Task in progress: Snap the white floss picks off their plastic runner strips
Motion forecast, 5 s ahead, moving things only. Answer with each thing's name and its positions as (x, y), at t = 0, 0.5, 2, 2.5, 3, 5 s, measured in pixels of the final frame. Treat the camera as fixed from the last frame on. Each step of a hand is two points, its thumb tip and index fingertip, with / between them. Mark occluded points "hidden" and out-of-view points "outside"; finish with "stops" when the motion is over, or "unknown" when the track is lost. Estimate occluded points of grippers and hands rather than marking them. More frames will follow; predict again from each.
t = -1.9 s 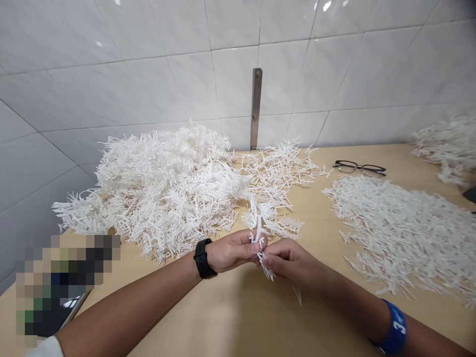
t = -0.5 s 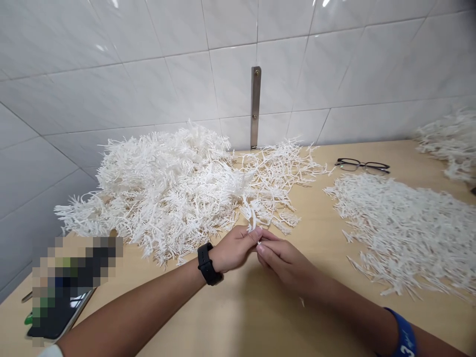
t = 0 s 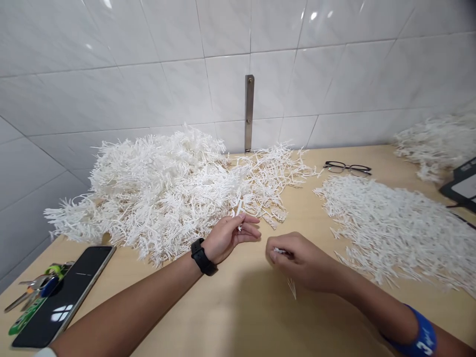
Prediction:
white plastic runner strip with floss picks: (238, 213) (238, 213) (239, 210) (226, 206) (233, 211) (254, 230)
left hand: (248, 214)/(259, 223) (249, 216)/(259, 226) (245, 215)/(258, 223) (233, 207)/(244, 215) (244, 211)/(252, 226) (272, 250)/(264, 259)
right hand: (269, 253)/(282, 266) outside/(243, 322) (269, 238)/(260, 245) (276, 215)/(269, 218) (315, 194)/(311, 192) (263, 233)/(258, 236)

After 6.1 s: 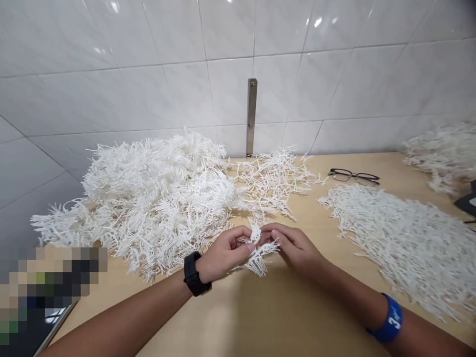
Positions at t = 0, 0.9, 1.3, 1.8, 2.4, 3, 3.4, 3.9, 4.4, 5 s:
white plastic runner strip with floss picks: (257, 250) (254, 261) (253, 266) (251, 266) (248, 260) (246, 250) (243, 243) (251, 251) (251, 251) (254, 256)
left hand: (258, 245)/(253, 246) (271, 273)/(261, 280) (271, 284)/(261, 292) (269, 282)/(248, 280) (259, 259)/(255, 269) (257, 249)/(255, 261) (253, 240)/(241, 253) (257, 240)/(246, 254) (259, 247)/(245, 256) (263, 250)/(254, 264)
right hand: (271, 233)/(259, 237) (263, 273)/(274, 285) (269, 280)/(281, 295) (270, 278)/(287, 290) (369, 223)/(381, 244) (243, 279)/(261, 272) (239, 265)/(249, 281) outside (372, 253)/(363, 253) (258, 287)/(268, 310)

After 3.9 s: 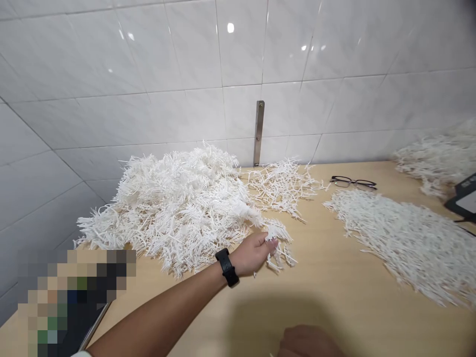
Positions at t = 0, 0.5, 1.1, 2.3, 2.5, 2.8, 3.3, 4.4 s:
white plastic runner strip with floss picks: (271, 248) (272, 247) (274, 253) (266, 242) (268, 244) (268, 244) (270, 244) (279, 267)
left hand: (277, 237)/(266, 252) (280, 242)/(266, 253) (283, 245)/(274, 260) (276, 237)/(271, 253) (278, 241)/(270, 256) (280, 243)/(268, 257) (282, 244)/(268, 257) (296, 285)/(291, 282)
right hand: outside (377, 247)/(370, 247) (281, 279)/(291, 300) (396, 259)/(392, 254) (378, 268)/(371, 269) (340, 289)/(326, 291) (384, 272)/(381, 275) (297, 284)/(295, 293)

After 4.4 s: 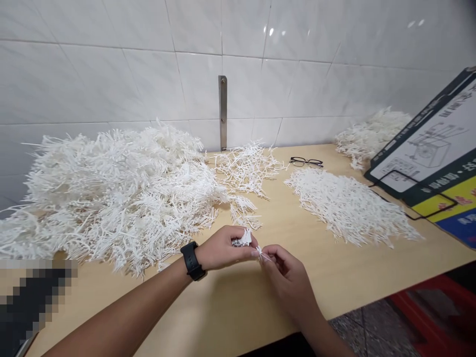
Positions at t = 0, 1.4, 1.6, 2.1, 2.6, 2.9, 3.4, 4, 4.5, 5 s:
white plastic runner strip with floss picks: (246, 242) (248, 253) (247, 257) (245, 252) (246, 254) (245, 257) (240, 255) (239, 242) (241, 238) (239, 238)
small bunch of white floss picks: hidden hidden hidden (273, 270) (268, 270) (308, 238) (356, 199) hidden hidden hidden
left hand: (261, 254)/(257, 254) (265, 267)/(250, 269) (262, 271)/(241, 271) (259, 264)/(246, 271) (262, 267)/(248, 277) (264, 276)/(249, 279) (261, 253)/(261, 270) (252, 250)/(254, 255) (256, 243)/(255, 243) (253, 250)/(254, 241)
right hand: (261, 253)/(260, 262) (264, 259)/(271, 279) (263, 263)/(273, 282) (269, 256)/(271, 272) (262, 255)/(262, 268) (257, 259)/(262, 275) (350, 198)/(347, 195) (235, 233)/(249, 234) (246, 228)/(260, 237) (250, 234)/(244, 239)

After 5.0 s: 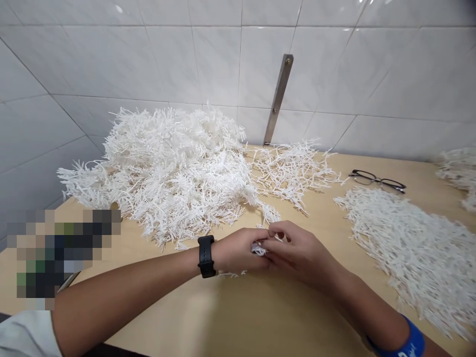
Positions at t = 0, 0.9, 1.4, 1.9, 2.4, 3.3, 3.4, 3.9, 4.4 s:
white plastic runner strip with floss picks: (258, 249) (266, 238) (264, 222) (266, 227) (266, 225) (256, 214) (256, 213) (259, 215) (261, 220)
left hand: (271, 269)/(276, 260) (281, 261)/(275, 220) (271, 228)/(262, 233) (274, 235)/(261, 240) (271, 228)/(259, 237) (264, 215)/(260, 223) (264, 217)/(259, 223) (267, 222)/(256, 226) (271, 229)/(260, 231)
right hand: (273, 250)/(264, 252) (282, 232)/(289, 246) (275, 233)/(277, 240) (264, 245)/(272, 259) (265, 242)/(272, 259) (279, 229)/(269, 248) (283, 226)/(271, 246) (272, 230)/(260, 238) (274, 241)/(267, 234)

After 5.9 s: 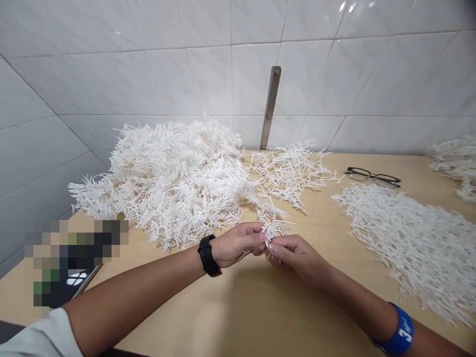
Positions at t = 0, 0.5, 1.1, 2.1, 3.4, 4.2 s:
white plastic runner strip with floss picks: (266, 236) (266, 238) (265, 231) (266, 237) (262, 223) (261, 223)
left hand: (270, 236)/(262, 243) (269, 243)/(262, 246) (271, 231)/(259, 239) (273, 238)/(260, 246) (271, 227)/(262, 229) (272, 231)/(261, 231)
right hand: (269, 247)/(286, 264) (272, 252)/(285, 270) (278, 245)/(278, 256) (268, 249)/(279, 274) (276, 223)/(274, 256) (280, 236)/(283, 244)

